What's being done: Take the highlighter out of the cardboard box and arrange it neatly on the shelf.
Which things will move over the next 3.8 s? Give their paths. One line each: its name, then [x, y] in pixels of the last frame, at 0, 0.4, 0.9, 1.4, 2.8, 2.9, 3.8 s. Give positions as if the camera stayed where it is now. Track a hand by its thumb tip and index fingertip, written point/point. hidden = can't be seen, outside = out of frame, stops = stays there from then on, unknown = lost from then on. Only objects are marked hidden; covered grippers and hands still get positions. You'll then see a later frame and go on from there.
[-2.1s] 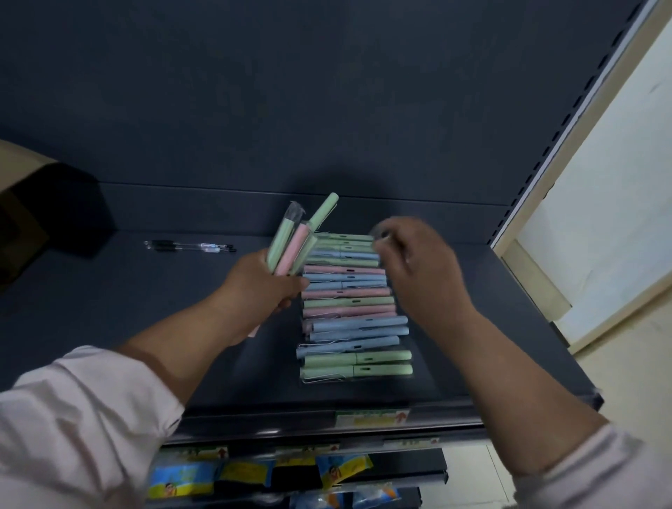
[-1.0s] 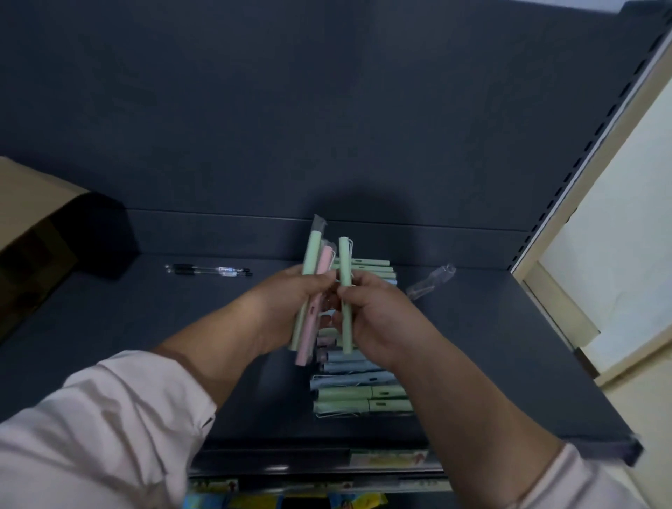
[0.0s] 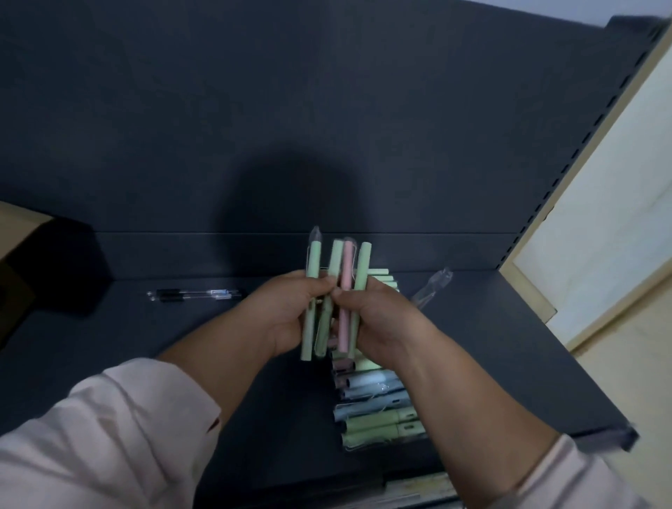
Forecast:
bunch of green and pink highlighters: [336, 297] [327, 290] [351, 287] [378, 270] [358, 288] [358, 287] [369, 290]
left hand: [338, 283]/[345, 283] [325, 274]/[328, 281] [348, 267]/[369, 277] [355, 271]/[360, 266] [333, 270]/[321, 255] [336, 274]/[324, 255] [361, 298]/[338, 263]
right hand: [329, 294]/[321, 279] [331, 305]/[318, 274] [348, 290]/[344, 270] [374, 268]/[371, 266] [372, 286]/[379, 262] [365, 287]/[374, 262] [419, 292]/[413, 270]

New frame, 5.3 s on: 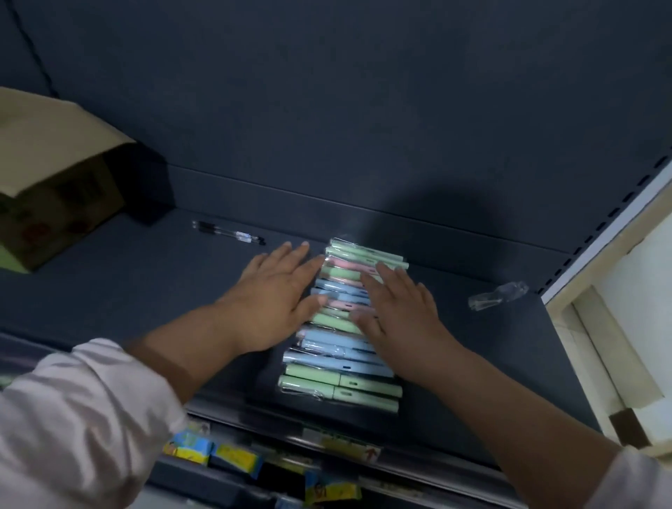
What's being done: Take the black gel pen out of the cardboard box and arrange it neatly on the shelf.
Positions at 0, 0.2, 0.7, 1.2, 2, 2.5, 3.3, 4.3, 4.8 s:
pair of blue highlighters: hidden hidden hidden hidden hidden outside outside outside [142, 93]
green highlighter: hidden hidden hidden hidden hidden hidden outside outside [49, 170]
bunch of black gel pens: hidden hidden hidden hidden hidden hidden outside outside [110, 40]
left hand: [327, 294]/[322, 247] [255, 261]/[254, 211] outside outside outside outside outside outside [80, 71]/[112, 109]
right hand: [351, 308]/[361, 268] [289, 266]/[300, 227] outside outside outside outside outside outside [111, 47]/[125, 57]

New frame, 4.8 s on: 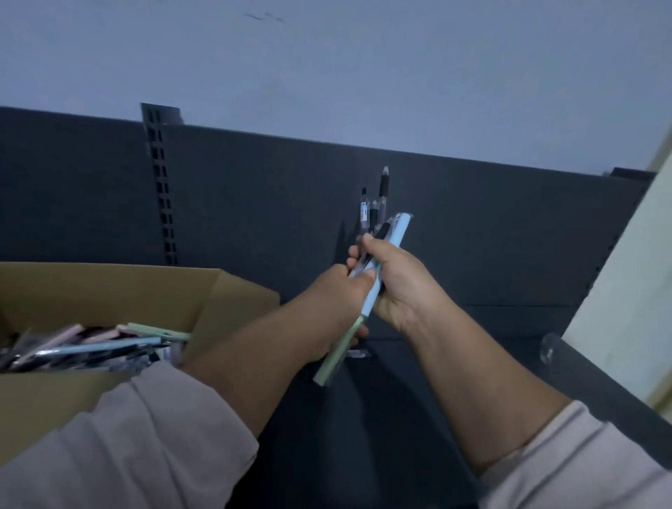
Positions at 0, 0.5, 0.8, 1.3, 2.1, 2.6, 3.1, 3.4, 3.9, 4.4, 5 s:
pair of blue highlighters: [382, 268] [420, 356] [399, 389] [397, 389] [394, 380] [393, 380] [420, 376] [416, 389] [434, 423] [420, 414] [490, 351]
green highlighter: [341, 346] [388, 416] [369, 444] [375, 438] [390, 441] [390, 441] [390, 441] [390, 441] [390, 441] [410, 427] [481, 352]
bunch of black gel pens: [370, 237] [403, 334] [386, 359] [375, 364] [365, 361] [365, 358] [364, 363] [366, 357] [362, 386] [355, 383] [406, 356]
left hand: [372, 265]/[371, 284] [410, 343]/[413, 357] [398, 368]/[402, 369] [392, 380]/[399, 369] [388, 369]/[391, 366] [382, 362]/[389, 365] [377, 367]/[380, 361] [377, 367]/[379, 358] [374, 400]/[375, 393] [363, 396]/[366, 386] [415, 364]/[418, 359]
right hand: [358, 239]/[353, 242] [395, 338]/[384, 343] [384, 362]/[370, 371] [385, 361]/[373, 364] [402, 386]/[383, 363] [389, 388]/[382, 371] [403, 373]/[401, 371] [399, 388]/[395, 380] [406, 409]/[412, 406] [394, 407]/[400, 409] [464, 346]/[461, 339]

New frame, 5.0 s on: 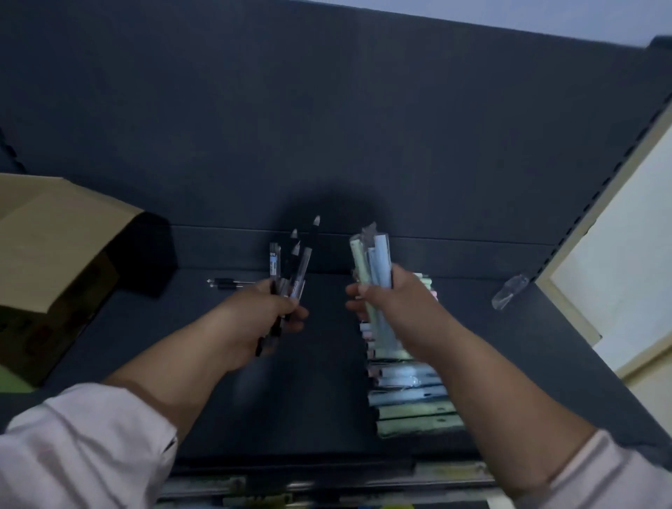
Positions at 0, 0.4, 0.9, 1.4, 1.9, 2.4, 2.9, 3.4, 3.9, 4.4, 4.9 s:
pair of blue highlighters: [382, 291] [399, 310] [404, 322] stops
green highlighter: [366, 291] [403, 304] [400, 312] stops
bunch of black gel pens: [286, 291] [309, 292] [316, 301] [304, 311] [261, 310] [207, 311] [221, 310] [229, 298] [239, 301] [248, 303] [257, 313]
left hand: [296, 300]/[300, 295] [334, 305]/[338, 298] [343, 315]/[346, 308] [338, 319]/[338, 314] [262, 306]/[260, 304] [210, 301]/[210, 303] [210, 294]/[213, 299] [213, 299]/[223, 290] [209, 293]/[207, 284] [226, 290]/[220, 284] [225, 335]/[191, 309]
right hand: [358, 283]/[358, 274] [398, 315]/[386, 297] [381, 298]/[377, 272] [326, 292]/[328, 289] [277, 294]/[286, 289] [271, 317]/[265, 317] [258, 312]/[247, 297] [217, 279]/[215, 286] [250, 285]/[246, 282] [260, 305]/[255, 304] [266, 308]/[264, 299]

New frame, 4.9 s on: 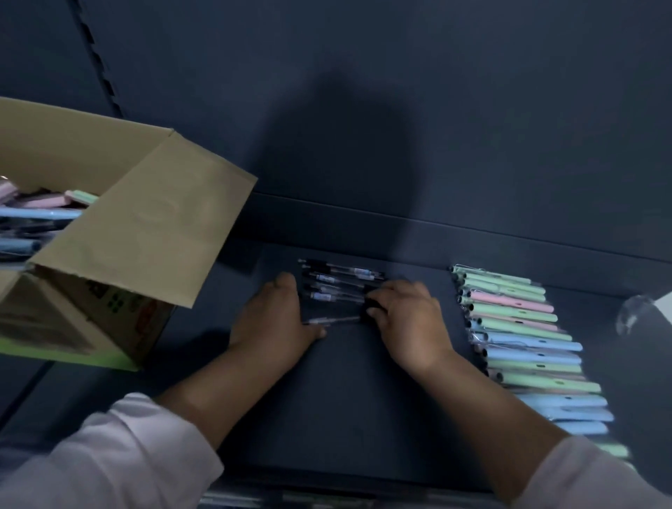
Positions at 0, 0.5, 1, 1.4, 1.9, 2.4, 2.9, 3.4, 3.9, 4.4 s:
left hand: [327, 328]/[294, 296] [325, 303]/[312, 280] [313, 320]/[294, 276] [305, 291]/[296, 232] outside outside outside outside outside outside
right hand: [370, 303]/[364, 291] [374, 305]/[376, 290] [375, 309]/[374, 293] [336, 258]/[331, 225] outside outside [13, 223]/[30, 180] outside/[19, 191] outside outside

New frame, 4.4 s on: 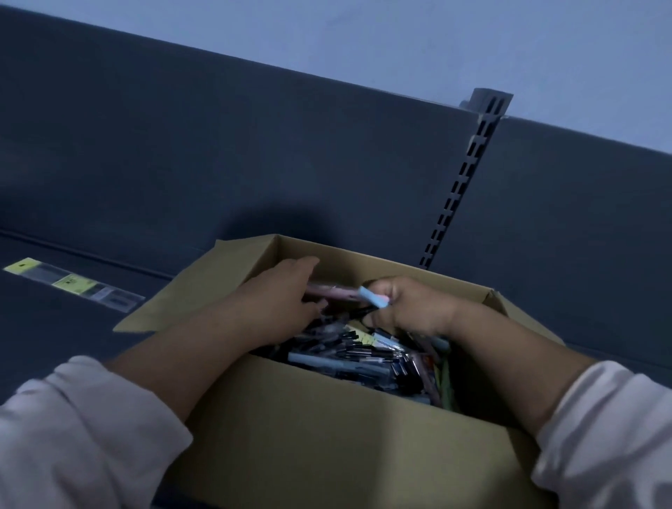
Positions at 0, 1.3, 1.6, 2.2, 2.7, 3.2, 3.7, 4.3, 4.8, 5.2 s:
pink and blue highlighter pair: [370, 297] [405, 303] [411, 304] [439, 285] [471, 266] [592, 278] outside outside outside outside
bunch of black gel pens with a pink highlighter: hidden [345, 299] [359, 302] [359, 288] [365, 224] [502, 244] outside outside outside outside
left hand: [326, 301]/[320, 251] [356, 331]/[350, 250] [360, 328]/[353, 283] [341, 297]/[336, 293] [376, 240]/[369, 249] [529, 264]/[524, 288] outside outside outside outside
right hand: [362, 324]/[362, 314] [378, 324]/[378, 309] [381, 325]/[362, 288] [415, 272]/[412, 274] [450, 245]/[449, 250] [568, 249]/[552, 239] outside outside outside outside

